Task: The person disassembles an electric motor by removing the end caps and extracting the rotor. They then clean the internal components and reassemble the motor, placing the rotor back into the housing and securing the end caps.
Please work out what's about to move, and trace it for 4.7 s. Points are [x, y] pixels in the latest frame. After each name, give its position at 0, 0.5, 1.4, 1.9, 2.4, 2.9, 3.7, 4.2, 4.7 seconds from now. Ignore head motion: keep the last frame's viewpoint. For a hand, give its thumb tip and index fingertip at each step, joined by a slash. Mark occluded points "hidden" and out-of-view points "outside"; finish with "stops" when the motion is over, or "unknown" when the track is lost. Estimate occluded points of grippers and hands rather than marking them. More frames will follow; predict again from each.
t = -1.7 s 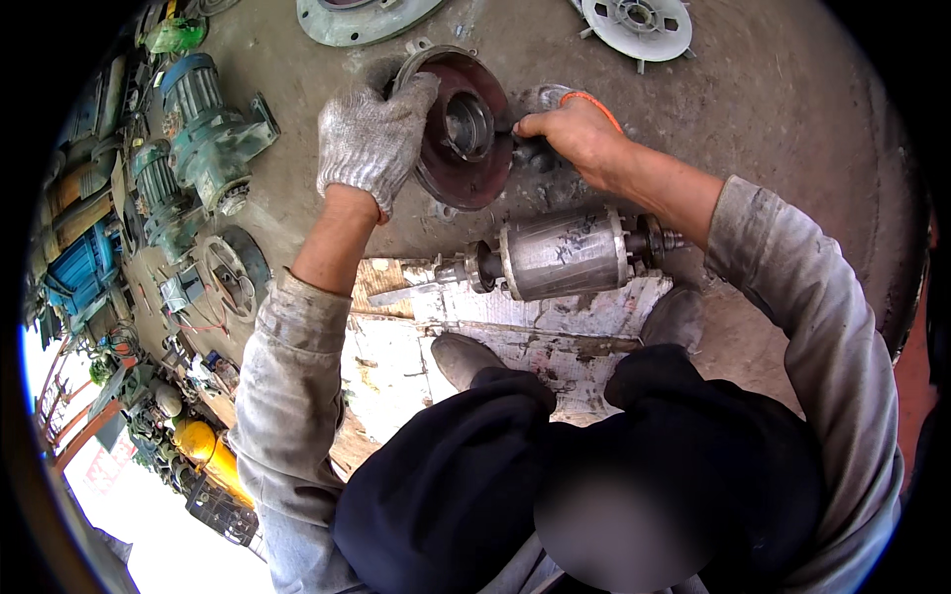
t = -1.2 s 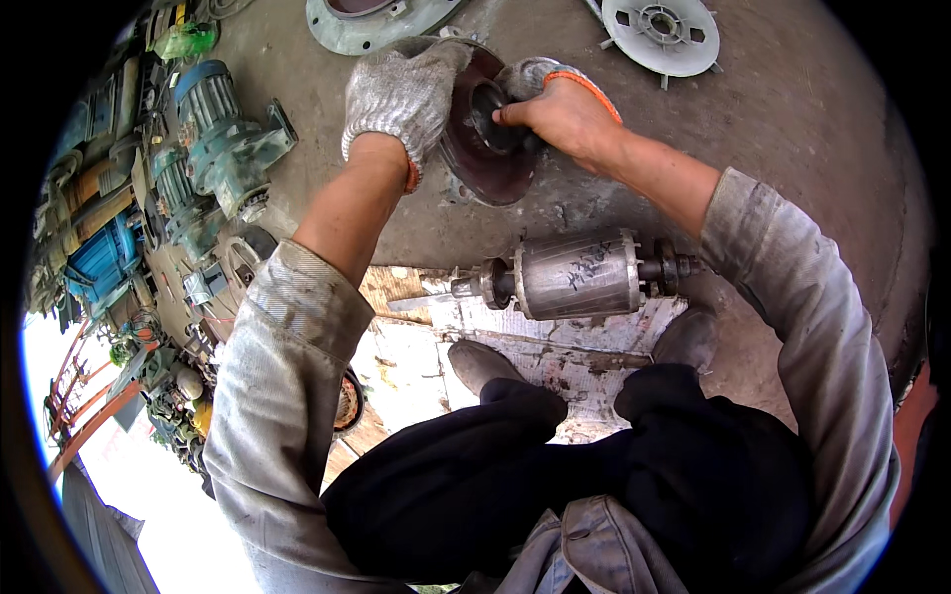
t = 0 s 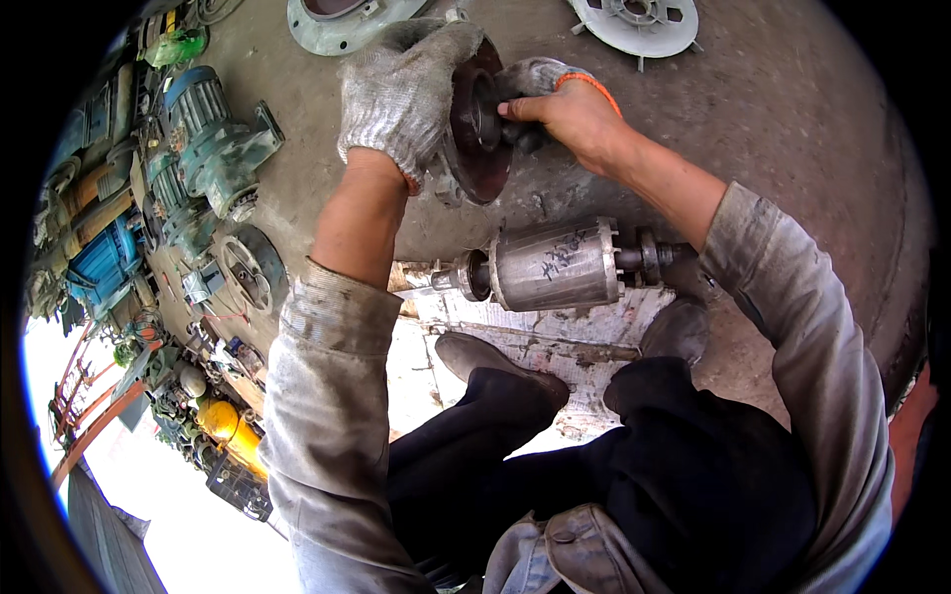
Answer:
small motor end cap with maroon interior: [475, 119] [463, 133] [453, 100] [466, 129] [485, 119] [474, 107] [479, 103] [469, 85] [468, 84]
left hand: [473, 60]/[478, 45] [436, 70]/[421, 63] [459, 127]/[429, 107] [454, 134]/[416, 111] [465, 71]/[422, 71] [464, 48]/[415, 49] [465, 34]/[470, 20] [445, 22]/[452, 15] [440, 19]/[446, 15]
right hand: [499, 109]/[508, 118] [475, 129]/[481, 130] [478, 75]/[491, 61] [489, 133]/[508, 134] [480, 112]/[509, 116] [485, 105]/[503, 113] [485, 76]/[500, 84] [476, 82]/[493, 95] [476, 96]/[482, 104]

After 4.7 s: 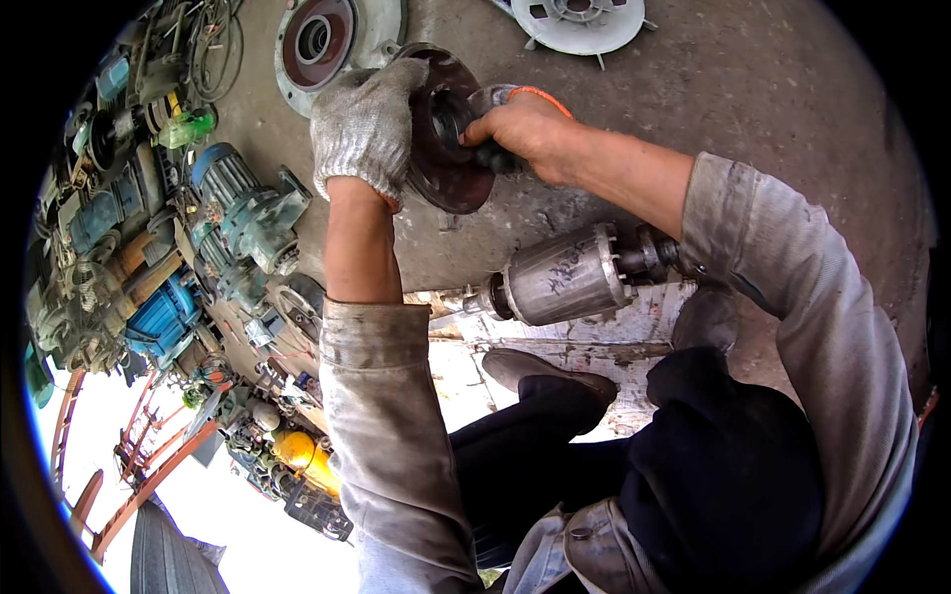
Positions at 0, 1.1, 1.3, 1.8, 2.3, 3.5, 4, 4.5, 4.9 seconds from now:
small motor end cap with maroon interior: [444, 128] [456, 128] [471, 137] [452, 122] [456, 110] [459, 159] stops
left hand: [397, 77]/[405, 68] [443, 74]/[437, 63] [460, 75]/[453, 63] [428, 58]/[425, 54] [455, 155]/[397, 120] [415, 123]/[417, 111] [412, 124]/[415, 113] [427, 119]/[430, 109] [429, 104]/[423, 107]
right hand: [458, 135]/[469, 138] [468, 120]/[473, 129] [471, 127]/[474, 133] [474, 121]/[475, 124] [469, 124]/[475, 131] [468, 135]/[482, 119] [475, 139]/[490, 127] [477, 137]/[504, 133] [479, 135]/[512, 136]

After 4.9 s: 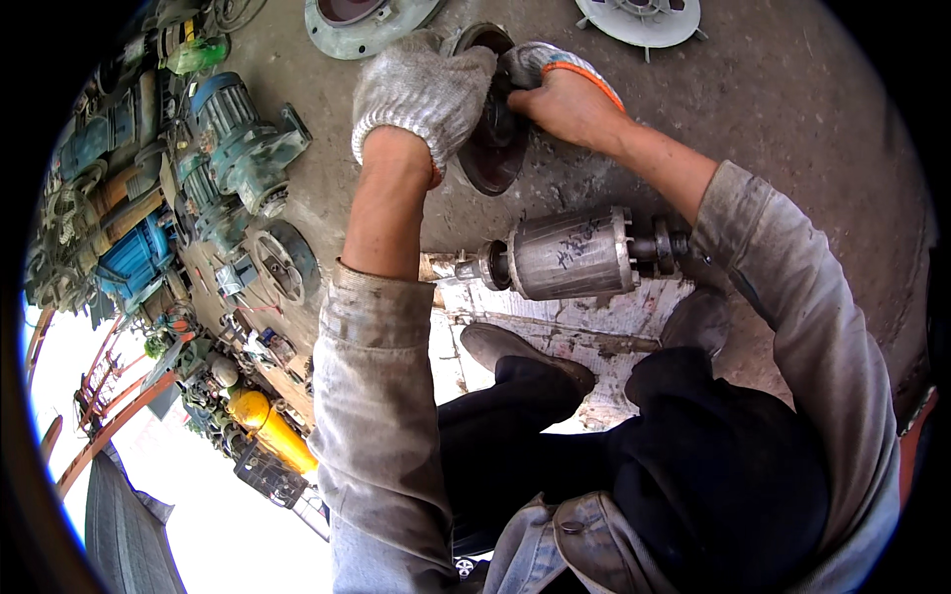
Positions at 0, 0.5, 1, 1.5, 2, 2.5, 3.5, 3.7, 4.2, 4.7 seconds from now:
left hand: [473, 54]/[461, 58] [469, 36]/[444, 56] [483, 26]/[457, 44] [471, 23]/[454, 38] [466, 27]/[454, 32] [467, 23]/[455, 30] [474, 17]/[458, 23] [474, 16]/[459, 20] [478, 15]/[462, 15] [486, 16]/[468, 11]
right hand: [510, 99]/[540, 107] [542, 97]/[576, 107] [521, 86]/[531, 81] [519, 89]/[533, 96] [500, 88]/[526, 94] [502, 87]/[533, 94] [498, 75]/[527, 83] [498, 78]/[527, 83] [516, 83]/[536, 82] [499, 78]/[534, 92]

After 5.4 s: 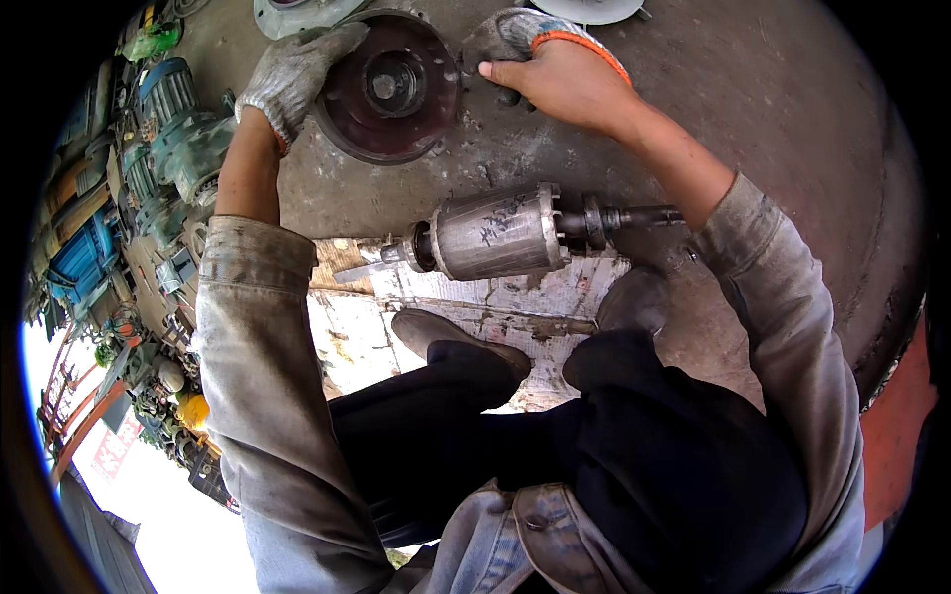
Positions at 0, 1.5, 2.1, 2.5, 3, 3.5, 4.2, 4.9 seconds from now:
small motor end cap with maroon interior: [388, 86] [372, 120] stops
left hand: [351, 42]/[354, 31] [625, 155]/[612, 146] [701, 259]/[711, 225] [520, 279]/[519, 196] [518, 260]/[524, 196] [518, 271]/[524, 194] [517, 272]/[521, 191] [383, 294]/[387, 228]
right hand: [487, 70]/[552, 87] [639, 176]/[639, 173] [622, 86]/[638, 48] [601, 251]/[584, 191] [600, 251]/[587, 190] [604, 191]/[609, 168] [615, 164]/[603, 123] [619, 244]/[612, 183]

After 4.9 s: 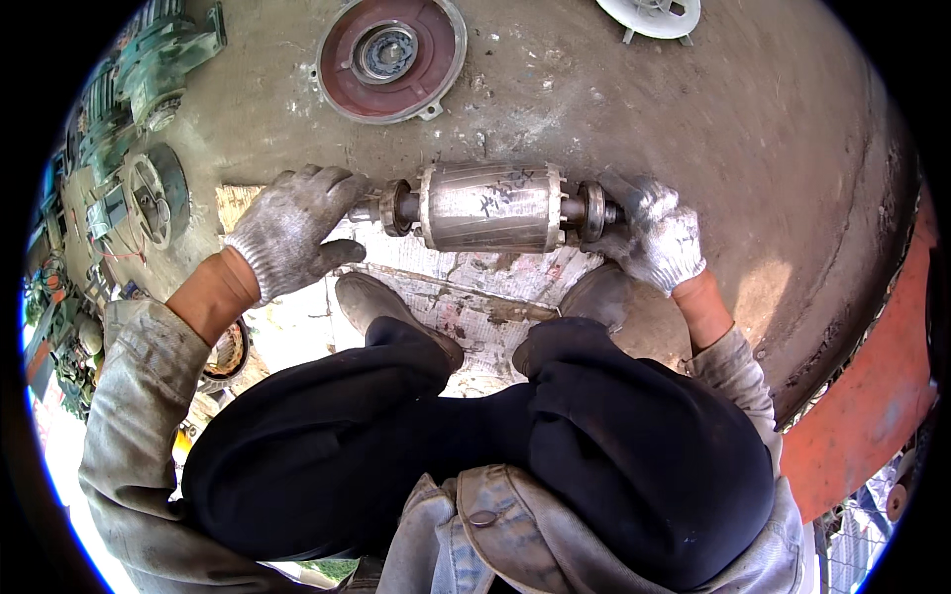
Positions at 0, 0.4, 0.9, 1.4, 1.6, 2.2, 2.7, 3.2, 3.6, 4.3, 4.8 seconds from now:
steel motor rotor with shaft and bearings: [490, 206] [475, 213] [465, 216] [465, 220] [467, 221] [468, 222] [469, 219] [474, 220] [464, 226] [343, 232] [361, 261]
left hand: [348, 251]/[368, 177] [399, 243]/[386, 176] [408, 211]/[403, 170] [409, 240]/[403, 167] [409, 240]/[400, 169] [411, 239]/[399, 169] [409, 241]/[398, 172] [406, 235]/[399, 165] [401, 230]/[389, 166] [395, 210]/[391, 175] [396, 207]/[393, 178]
right hand: [600, 240]/[608, 180] [606, 230]/[612, 172] [607, 228]/[612, 170] [598, 234]/[609, 170] [596, 234]/[614, 168] [602, 240]/[608, 177] [610, 201]/[619, 168] [632, 230]/[632, 203] [585, 206]/[589, 158] [413, 220]/[423, 180] [410, 177]/[427, 153]

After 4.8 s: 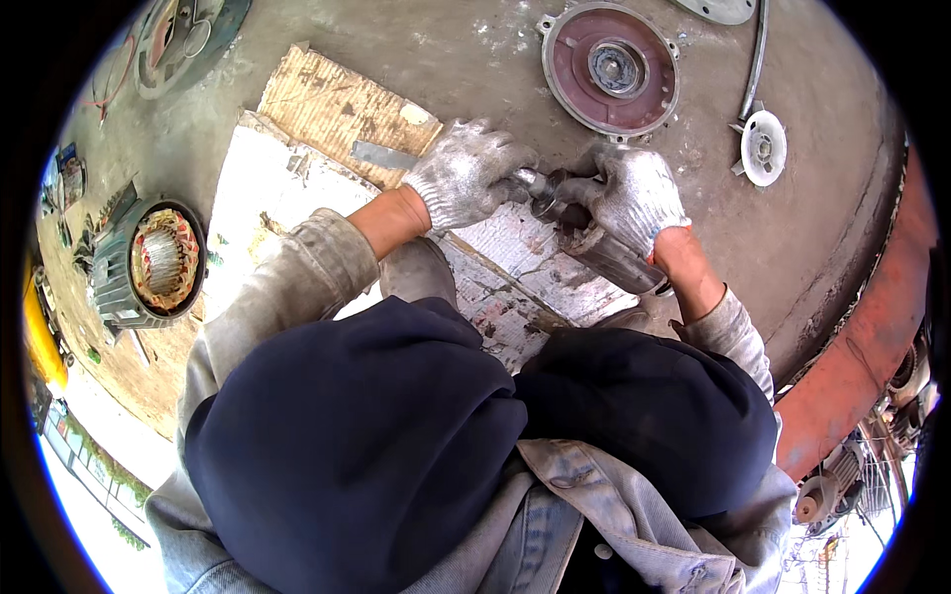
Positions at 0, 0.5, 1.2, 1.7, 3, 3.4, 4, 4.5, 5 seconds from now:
steel motor rotor with shaft and bearings: [606, 252] [590, 224] [627, 247] [620, 238] [624, 134] [593, 111] [586, 134] [579, 150] [551, 135]
left hand: [517, 190]/[530, 163] [525, 194]/[537, 155] [519, 204]/[534, 159] [497, 174]/[523, 143] [615, 193]/[594, 52] [613, 188]/[561, 30] [597, 209]/[556, 22] [602, 222]/[566, 68] [575, 223]/[528, 35]
right hand: [571, 179]/[591, 168] [579, 218]/[589, 178] [691, 290]/[690, 267] [707, 364]/[704, 318] [829, 142]/[769, 65] [737, 149]/[708, 75] [633, 14]/outside [610, 95]/outside [663, 298]/[683, 258]

